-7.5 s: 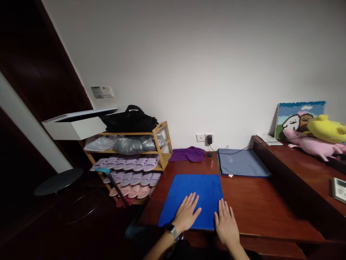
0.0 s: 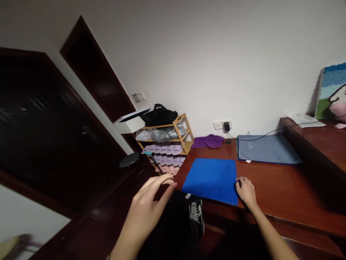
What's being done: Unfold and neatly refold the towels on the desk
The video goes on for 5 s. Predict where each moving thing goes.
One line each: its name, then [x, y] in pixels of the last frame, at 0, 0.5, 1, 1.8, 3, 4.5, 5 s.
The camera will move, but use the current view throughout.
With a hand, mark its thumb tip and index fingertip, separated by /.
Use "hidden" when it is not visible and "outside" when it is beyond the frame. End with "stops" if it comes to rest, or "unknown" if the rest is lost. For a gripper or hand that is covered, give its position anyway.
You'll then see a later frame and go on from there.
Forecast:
stack of towels with a grey-blue one: [267, 149] [267, 149] [267, 149] [267, 149] [267, 149] [267, 149] [261, 145]
right hand: [238, 182]/[236, 180] [238, 182]/[236, 181] [235, 178]/[236, 183] [226, 164]/[229, 158] [227, 163]/[230, 158] [226, 174]/[229, 168] [247, 154]/[248, 149]

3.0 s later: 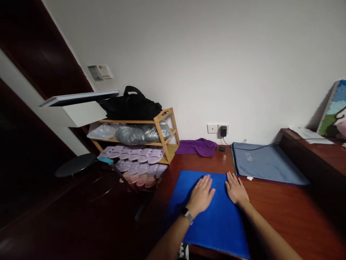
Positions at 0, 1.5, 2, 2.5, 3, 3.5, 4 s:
bright blue towel: [212, 209] [212, 209] [212, 209] [212, 209] [192, 207] [186, 244] outside
stack of towels with a grey-blue one: [267, 163] [267, 163] [265, 160] [277, 174] [333, 239] stops
left hand: [211, 191]/[210, 179] [176, 213]/[178, 198] unknown
right hand: [226, 182]/[227, 173] [230, 201]/[230, 190] [249, 169]/[248, 163] unknown

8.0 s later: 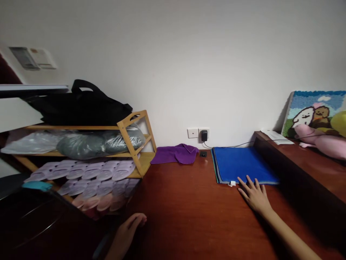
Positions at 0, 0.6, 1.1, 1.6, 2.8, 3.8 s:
purple towel: [176, 155] [176, 155] [176, 175] [191, 238] hidden hidden
left hand: [145, 214]/[145, 220] [145, 223]/[144, 227] [137, 220]/[138, 230] outside/[161, 255] unknown
right hand: [240, 189]/[239, 178] [196, 180]/[194, 173] [177, 213]/[178, 199] outside unknown

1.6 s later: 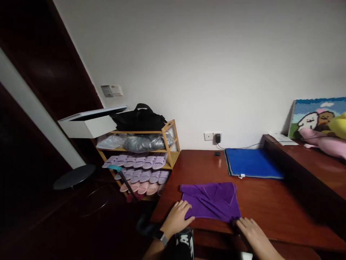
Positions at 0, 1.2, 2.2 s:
purple towel: [211, 201] [269, 224] outside
left hand: [192, 215]/[193, 209] [281, 256]/[252, 193] outside/[310, 229]
right hand: [246, 232]/[229, 221] [243, 114]/[247, 121] unknown

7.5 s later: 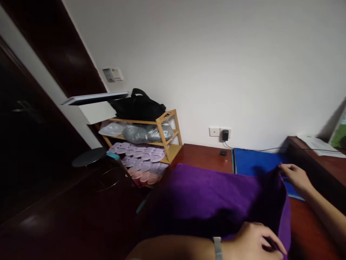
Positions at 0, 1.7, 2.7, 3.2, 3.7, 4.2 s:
purple towel: [222, 202] [179, 210] [163, 255] outside hidden hidden
left hand: outside/[288, 255] [153, 233]/[160, 238] [106, 225]/[117, 220] outside outside/[48, 251] [80, 258]/[97, 239]
right hand: [279, 165]/[280, 168] [176, 169]/[178, 170] [222, 177]/[228, 171] unknown

